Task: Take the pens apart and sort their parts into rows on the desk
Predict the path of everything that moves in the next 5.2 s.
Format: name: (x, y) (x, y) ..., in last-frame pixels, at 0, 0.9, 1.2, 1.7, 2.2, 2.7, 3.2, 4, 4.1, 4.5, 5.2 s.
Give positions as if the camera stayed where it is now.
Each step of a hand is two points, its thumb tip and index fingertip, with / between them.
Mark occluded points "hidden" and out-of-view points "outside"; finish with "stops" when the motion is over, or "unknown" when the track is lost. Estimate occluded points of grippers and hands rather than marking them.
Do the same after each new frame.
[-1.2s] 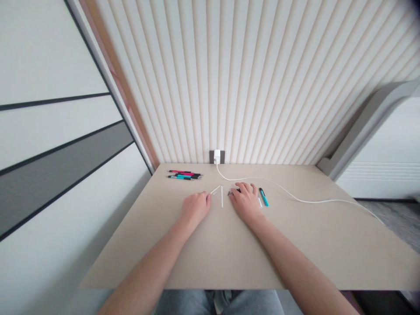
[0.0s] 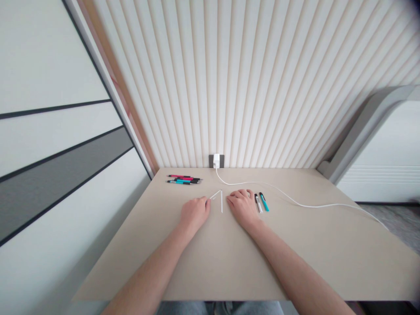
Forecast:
white ink refill: (214, 195) (214, 196) (214, 196) (214, 195) (214, 196) (214, 195) (214, 196) (216, 192) (217, 193) (249, 189) (254, 186)
teal pen barrel: hidden hidden hidden hidden hidden hidden hidden (206, 201) (207, 202) (236, 201) (243, 198)
left hand: (209, 201)/(206, 206) (209, 201)/(205, 206) (208, 201)/(205, 206) (208, 201)/(205, 206) (208, 201)/(205, 206) (209, 201)/(205, 207) (209, 201)/(205, 206) (211, 198)/(207, 204) (213, 198)/(209, 204) (246, 198)/(241, 205) (251, 196)/(249, 199)
right hand: (230, 199)/(228, 202) (233, 200)/(234, 201) (236, 202)/(235, 204) (236, 202)/(235, 205) (235, 202)/(235, 205) (234, 200)/(233, 203) (232, 200)/(232, 203) (233, 198)/(231, 199) (234, 198)/(232, 198) (253, 191)/(248, 189) (256, 186)/(253, 191)

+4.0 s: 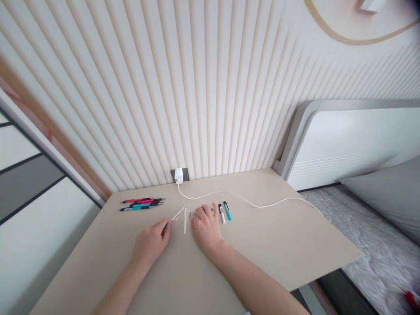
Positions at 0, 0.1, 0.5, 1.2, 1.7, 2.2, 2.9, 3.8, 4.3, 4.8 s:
white ink refill: (177, 215) (178, 217) (209, 207) (214, 202) (187, 217) (186, 224) (189, 239) (176, 224) stops
teal pen barrel: (165, 229) (166, 231) (193, 225) (200, 220) (174, 236) hidden hidden hidden hidden hidden
left hand: (170, 224)/(167, 232) (173, 225)/(170, 231) (203, 220)/(201, 227) (208, 217)/(208, 219) (181, 228)/(181, 234) (182, 233)/(183, 240) (169, 226)/(178, 218) (172, 225)/(177, 223) stops
right hand: (194, 219)/(193, 220) (195, 219)/(193, 220) (209, 212)/(204, 210) (212, 206)/(209, 211) (187, 217)/(186, 224) (189, 225)/(187, 227) (190, 228)/(188, 228) (176, 243)/(176, 238) (183, 236)/(184, 239) (183, 235)/(184, 237)

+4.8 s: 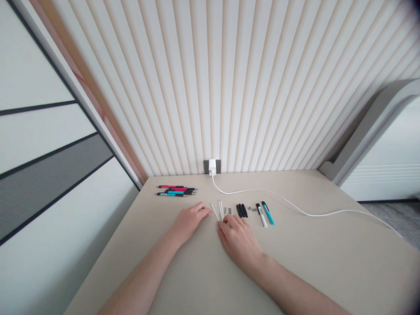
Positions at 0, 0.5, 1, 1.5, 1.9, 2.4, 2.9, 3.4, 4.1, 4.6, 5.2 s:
teal pen barrel: hidden (213, 220) (216, 223) (215, 223) (216, 222) (216, 217) (216, 210) (226, 215) (274, 206) (276, 215) (272, 209)
left hand: (207, 215)/(211, 213) (218, 226)/(224, 218) (224, 233)/(226, 222) (222, 232)/(224, 225) (220, 232)/(224, 226) (213, 224)/(222, 208) (209, 213)/(210, 204) (226, 225)/(230, 219) (226, 227)/(225, 224) (227, 229)/(227, 227) (227, 230)/(227, 229)
right hand: (222, 229)/(221, 230) (227, 222)/(225, 224) (229, 217)/(225, 214) (230, 216)/(225, 211) (230, 214)/(227, 214) (223, 222)/(217, 216) (226, 214)/(223, 214) (232, 207)/(230, 206) (272, 204)/(270, 207) (275, 211)/(271, 203) (261, 214)/(265, 198)

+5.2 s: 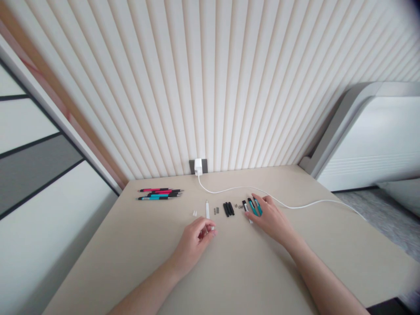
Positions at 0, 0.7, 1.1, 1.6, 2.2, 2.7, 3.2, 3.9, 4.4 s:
teal pen barrel: (253, 207) (260, 206) hidden hidden hidden hidden hidden hidden (261, 209)
white pen barrel: (247, 210) (257, 207) stops
left hand: (215, 231)/(215, 230) (216, 232)/(215, 231) (216, 232)/(215, 230) (217, 232)/(217, 230) (217, 232)/(217, 230) (216, 233)/(217, 230) (216, 233)/(217, 230) (216, 233)/(218, 230) (216, 230)/(217, 220)
right hand: (248, 211)/(252, 195) (259, 209)/(258, 199) (251, 205)/(246, 202) (238, 206)/(234, 202) (239, 204)/(235, 204) (242, 204)/(238, 206) (242, 206)/(237, 202) (242, 204)/(236, 201) (224, 231)/(216, 226)

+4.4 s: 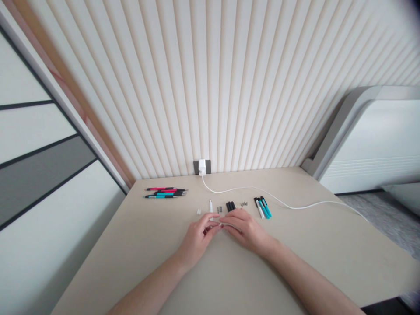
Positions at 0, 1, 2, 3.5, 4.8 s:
teal pen with black grip: (159, 197) (159, 197) (159, 197) (206, 220) (209, 224)
small white clicker piece: (217, 222) (196, 211) (196, 212) hidden (196, 212)
left hand: (220, 227)/(221, 218) (194, 211)/(193, 214) (195, 213)/(198, 211) (206, 221)/(208, 217) (211, 227)/(212, 225)
right hand: (227, 229)/(220, 224) (231, 226)/(225, 226) (232, 225)/(226, 226) (218, 215)/(214, 216) (222, 223)/(221, 224)

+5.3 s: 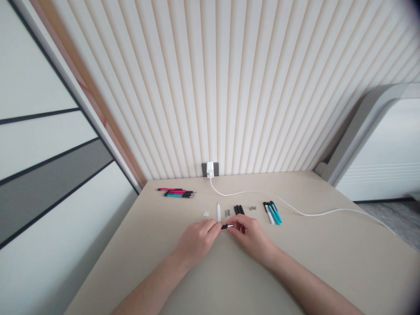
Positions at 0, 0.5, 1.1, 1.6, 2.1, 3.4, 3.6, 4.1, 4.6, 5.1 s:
silver pen tip: (232, 226) (230, 221) (262, 205) (258, 206) stops
left hand: (220, 231)/(220, 229) (215, 230)/(225, 223) (210, 230)/(227, 222) (210, 231)/(227, 222) (212, 231)/(228, 223) (216, 231)/(226, 222) (221, 232)/(224, 225) (220, 230)/(221, 228) (224, 236)/(224, 231) (222, 234)/(222, 230)
right hand: (229, 228)/(226, 227) (232, 223)/(228, 221) (265, 205)/(256, 195) (263, 209)/(253, 199) (263, 206)/(254, 200) (252, 211)/(242, 205) (235, 226)/(228, 225) (233, 227)/(230, 230) (231, 233)/(231, 233) (231, 232)/(229, 229)

